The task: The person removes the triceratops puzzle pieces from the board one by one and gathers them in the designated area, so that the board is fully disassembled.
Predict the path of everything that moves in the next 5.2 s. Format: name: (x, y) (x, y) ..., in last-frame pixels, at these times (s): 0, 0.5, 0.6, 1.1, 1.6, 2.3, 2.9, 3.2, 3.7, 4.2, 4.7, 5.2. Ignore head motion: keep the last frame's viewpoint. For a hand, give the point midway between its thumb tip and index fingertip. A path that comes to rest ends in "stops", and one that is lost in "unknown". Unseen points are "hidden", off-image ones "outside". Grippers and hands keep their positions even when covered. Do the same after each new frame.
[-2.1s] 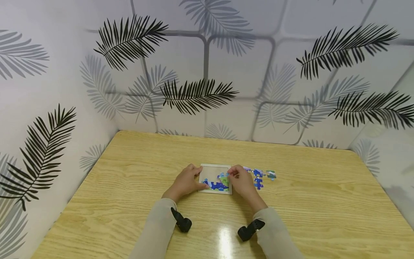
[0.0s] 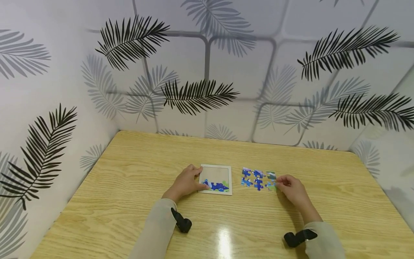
blue, white and green corner puzzle piece: (206, 183) (206, 183) (206, 183) (206, 183) (206, 183) (206, 184) (206, 183) (209, 180) (238, 188) (246, 194) stops
right hand: (272, 178) (268, 175) (265, 174) (230, 172) (209, 176) (207, 179) (208, 178) (213, 173) (239, 181) (247, 186) (248, 184) (232, 180)

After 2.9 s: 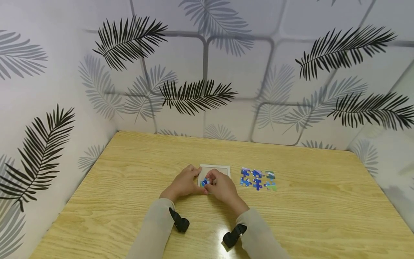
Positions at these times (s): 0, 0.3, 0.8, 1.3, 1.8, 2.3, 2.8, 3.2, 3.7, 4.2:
blue, white and green corner puzzle piece: (205, 183) (208, 181) (237, 188) (245, 194) stops
right hand: (207, 178) (212, 173) (238, 181) (246, 186) (247, 184) (231, 180) (217, 176) (214, 179) stops

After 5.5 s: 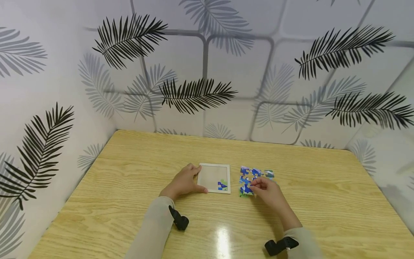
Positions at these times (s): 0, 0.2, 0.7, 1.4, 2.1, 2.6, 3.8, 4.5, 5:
dark blue edge puzzle piece: (248, 189) (254, 192) (256, 194) stops
blue and green corner puzzle piece: (223, 186) (223, 186) (223, 186) (223, 186) (223, 186) (223, 186) (223, 184) (247, 181) (270, 192)
right hand: (248, 181) (253, 184) (257, 186) (256, 183) (237, 179) (223, 179) (221, 179) (244, 175) (267, 182)

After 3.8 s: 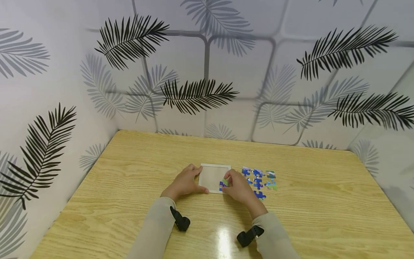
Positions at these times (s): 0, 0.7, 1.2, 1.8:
blue and green corner puzzle piece: (224, 185) (249, 182) (272, 193) (273, 197)
right hand: (223, 179) (245, 176) (269, 183) (271, 188)

